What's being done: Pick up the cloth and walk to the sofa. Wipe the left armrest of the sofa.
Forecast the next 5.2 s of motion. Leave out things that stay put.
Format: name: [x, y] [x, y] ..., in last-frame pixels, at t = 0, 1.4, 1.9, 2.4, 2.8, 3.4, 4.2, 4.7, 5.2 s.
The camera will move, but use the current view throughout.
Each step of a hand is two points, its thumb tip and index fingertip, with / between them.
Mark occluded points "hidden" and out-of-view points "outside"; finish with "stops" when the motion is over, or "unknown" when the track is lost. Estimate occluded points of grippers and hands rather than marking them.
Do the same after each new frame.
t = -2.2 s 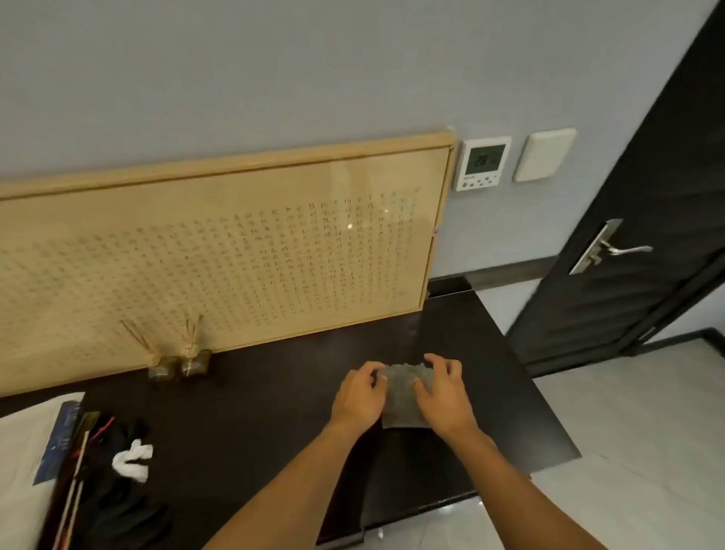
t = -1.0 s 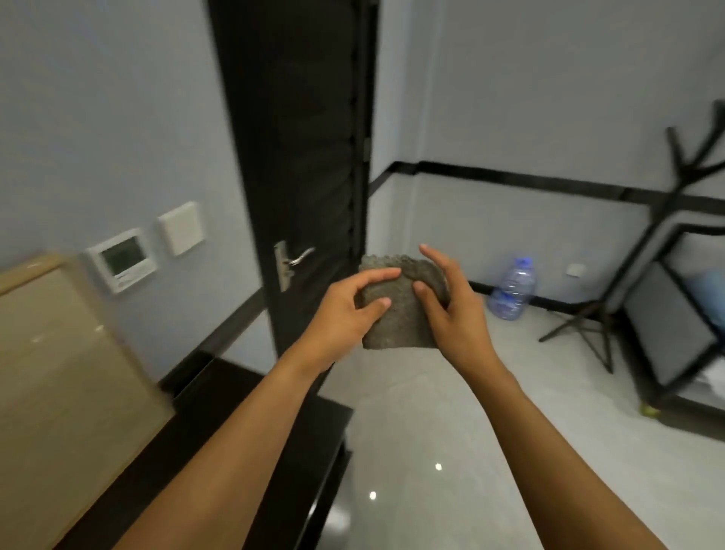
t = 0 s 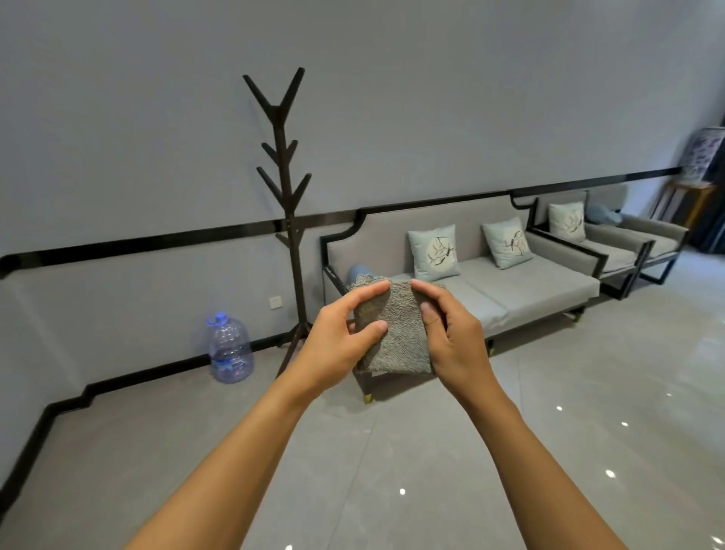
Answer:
small gray cleaning cloth: [395, 325] [362, 232] [340, 247] [336, 267] [326, 266] [329, 270] stops
left hand: [385, 323]/[390, 282] [359, 233]/[356, 222] [332, 250]/[337, 243] [325, 266]/[326, 262] [324, 276]/[322, 272] [328, 279]/[327, 277] stops
right hand: [425, 305]/[412, 283] [368, 233]/[361, 225] [335, 244]/[339, 243] [338, 270]/[336, 266] [331, 268]/[325, 265] stops

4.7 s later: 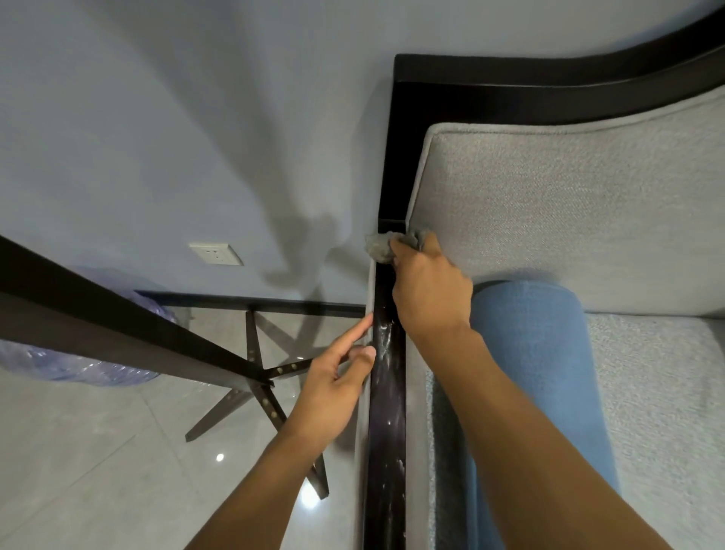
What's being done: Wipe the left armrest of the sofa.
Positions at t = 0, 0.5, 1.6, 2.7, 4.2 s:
small gray cleaning cloth: [391, 245] [392, 283] [382, 372] [384, 374] outside
left hand: [370, 346]/[373, 309] [371, 347]/[374, 313] [366, 392]/[378, 365] [351, 421]/[366, 383] outside
right hand: [411, 266]/[400, 251] [402, 288]/[388, 269] [388, 383]/[370, 359] [390, 387]/[372, 361] outside

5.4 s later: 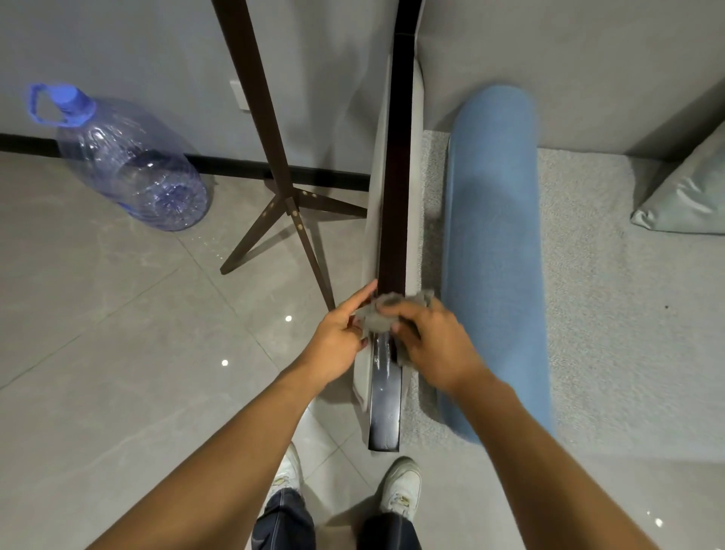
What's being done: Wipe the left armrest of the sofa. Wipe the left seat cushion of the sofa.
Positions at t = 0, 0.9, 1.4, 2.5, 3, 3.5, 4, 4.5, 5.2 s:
small gray cleaning cloth: [390, 313] [387, 374] [393, 412] [386, 420] [656, 371] [620, 335] [646, 314] [650, 306] [590, 267]
left hand: [357, 332]/[373, 286] [370, 326]/[376, 289] [373, 331]/[378, 292] [405, 314]/[407, 272] [591, 311]/[580, 292] [532, 311]/[537, 282] [589, 311]/[597, 289] [581, 316]/[580, 292] [517, 252]/[512, 231]
right hand: [394, 324]/[377, 305] [393, 389]/[372, 367] [389, 430]/[368, 408] [416, 472]/[396, 451] [638, 373]/[636, 353] [620, 342]/[613, 331] [648, 320]/[643, 313] [646, 311]/[639, 308] [586, 271]/[577, 263]

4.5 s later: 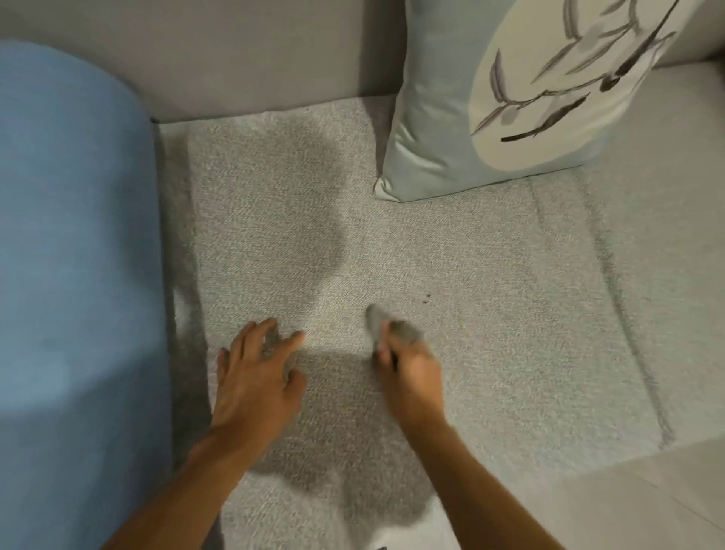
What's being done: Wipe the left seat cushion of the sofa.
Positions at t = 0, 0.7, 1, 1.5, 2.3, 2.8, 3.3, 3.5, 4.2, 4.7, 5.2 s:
small gray cleaning cloth: [390, 329] [306, 292] [233, 257] [208, 198] [270, 130] [212, 267] [216, 280] [213, 376] [245, 422] [287, 367] [316, 245]
left hand: [300, 371]/[301, 331] [185, 303]/[179, 269] [186, 282]/[178, 249] [189, 235]/[190, 215] [216, 245]/[194, 216] [176, 299]/[174, 239] [179, 333]/[175, 261] [161, 317]/[181, 269] [205, 372]/[213, 327] [216, 367]/[220, 328] [255, 342]/[240, 314]
right hand: [382, 339]/[377, 335] [293, 302]/[296, 286] [225, 269]/[235, 262] [200, 202]/[206, 198] [266, 131]/[268, 139] [198, 277]/[203, 281] [210, 295]/[210, 288] [207, 388]/[206, 376] [241, 439]/[223, 419] [286, 381]/[272, 360] [309, 257]/[307, 242]

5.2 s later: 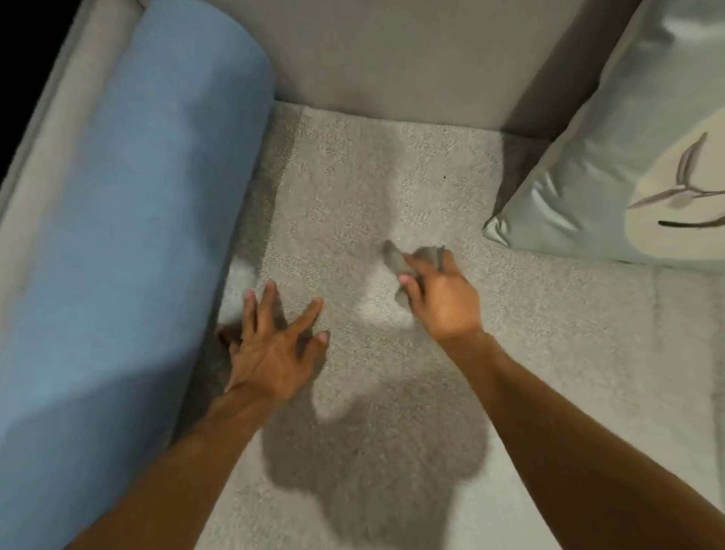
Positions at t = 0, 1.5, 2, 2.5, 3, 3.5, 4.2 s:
small gray cleaning cloth: [413, 261] [432, 409] [450, 523] [501, 328] [522, 307] [569, 338] [577, 413]
left hand: [326, 332]/[319, 299] [381, 340]/[375, 305] [400, 356]/[397, 324] [455, 315]/[455, 286] [472, 304]/[463, 277] [531, 347]/[533, 315] [525, 403]/[537, 372]
right hand: [404, 270]/[405, 254] [431, 429]/[419, 408] [458, 522]/[444, 513] [501, 336]/[495, 321] [522, 313]/[517, 302] [571, 343]/[565, 333] [573, 423]/[568, 412]

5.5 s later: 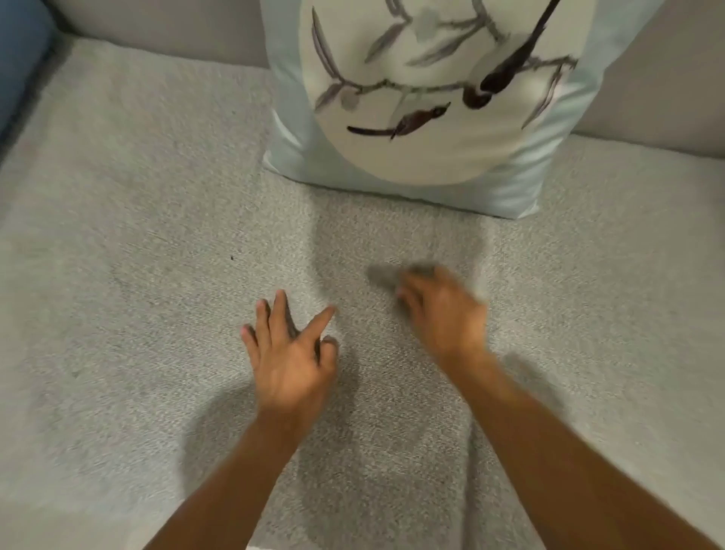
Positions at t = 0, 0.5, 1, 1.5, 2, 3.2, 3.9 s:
small gray cleaning cloth: [400, 278] [456, 265] [489, 287] outside [536, 398] [597, 224] [659, 253]
left hand: [327, 336]/[333, 306] [375, 327]/[379, 294] [428, 328]/[434, 297] [437, 339]/[440, 306] [459, 343]/[464, 312] [566, 267]/[558, 240] [576, 261]/[571, 231]
right hand: [400, 288]/[402, 268] [452, 273]/[453, 261] [489, 293]/[494, 281] outside [534, 416]/[525, 401] [595, 231]/[593, 223] [664, 262]/[657, 250]

